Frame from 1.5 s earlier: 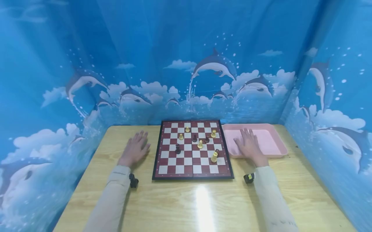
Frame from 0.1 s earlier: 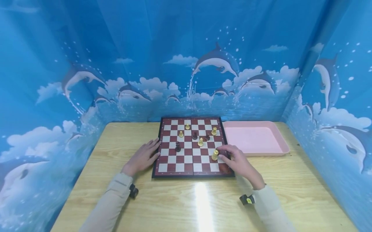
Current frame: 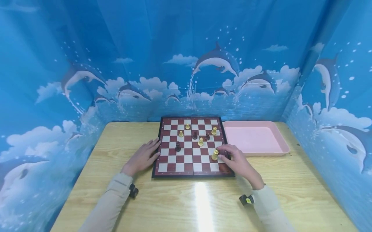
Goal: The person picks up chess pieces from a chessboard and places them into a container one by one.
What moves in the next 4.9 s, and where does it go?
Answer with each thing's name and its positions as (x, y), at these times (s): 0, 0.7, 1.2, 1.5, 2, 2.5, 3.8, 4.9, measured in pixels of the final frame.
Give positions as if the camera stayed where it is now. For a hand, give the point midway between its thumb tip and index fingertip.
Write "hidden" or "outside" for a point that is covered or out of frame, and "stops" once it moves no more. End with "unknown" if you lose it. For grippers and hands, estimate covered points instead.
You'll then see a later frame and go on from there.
cream chess rook: (215, 155) (215, 156) (215, 156) (214, 156) (214, 155) (217, 153) (221, 151) (228, 149)
right hand: (217, 153) (215, 154) (214, 155) (214, 155) (214, 152) (217, 151) (222, 150) (230, 148)

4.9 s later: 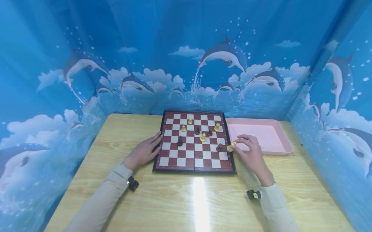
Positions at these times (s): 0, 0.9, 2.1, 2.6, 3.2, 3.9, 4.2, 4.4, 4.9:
cream chess rook: (231, 147) (242, 144) (246, 139) (246, 140) (245, 140) (242, 137) stops
right hand: (233, 146) (244, 142) (247, 136) (247, 137) (246, 137) (243, 134) (243, 133) (242, 132) (232, 136)

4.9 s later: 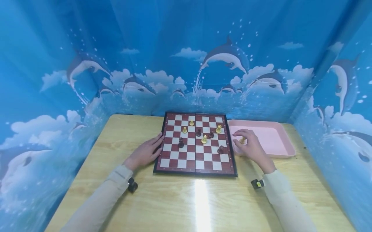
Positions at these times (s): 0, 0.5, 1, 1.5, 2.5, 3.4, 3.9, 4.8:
dark brown chess pawn: (220, 150) (220, 150) (220, 150) (221, 149) (223, 149) (227, 149) (234, 144) (248, 140)
right hand: (234, 138) (222, 147) (221, 149) (221, 149) (225, 148) (230, 146) (237, 143) (251, 139)

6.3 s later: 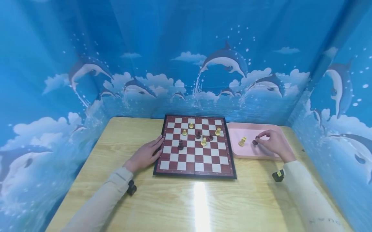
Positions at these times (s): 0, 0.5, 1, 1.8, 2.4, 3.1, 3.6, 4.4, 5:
right hand: (256, 139) (256, 138) (254, 138) (252, 135) (243, 132) (223, 128) (220, 129) stops

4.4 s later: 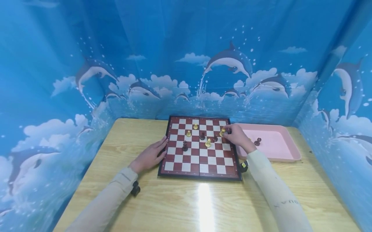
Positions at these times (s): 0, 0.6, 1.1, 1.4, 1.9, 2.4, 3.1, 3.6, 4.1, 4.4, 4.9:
cream chess pawn: (222, 133) (223, 133) (223, 133) (225, 131) (232, 134) (242, 137) (256, 143) (261, 143) (267, 146) (266, 149) (265, 150)
right hand: (222, 131) (222, 131) (223, 131) (226, 129) (232, 131) (243, 135) (256, 142) (262, 142) (267, 144) stops

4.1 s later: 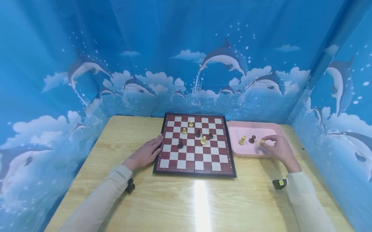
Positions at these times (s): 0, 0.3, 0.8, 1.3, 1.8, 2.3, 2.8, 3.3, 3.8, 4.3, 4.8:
right hand: (261, 142) (262, 143) (261, 144) (259, 145) (252, 141) (227, 138) (213, 132) (211, 133) (211, 133) (210, 132) (213, 133)

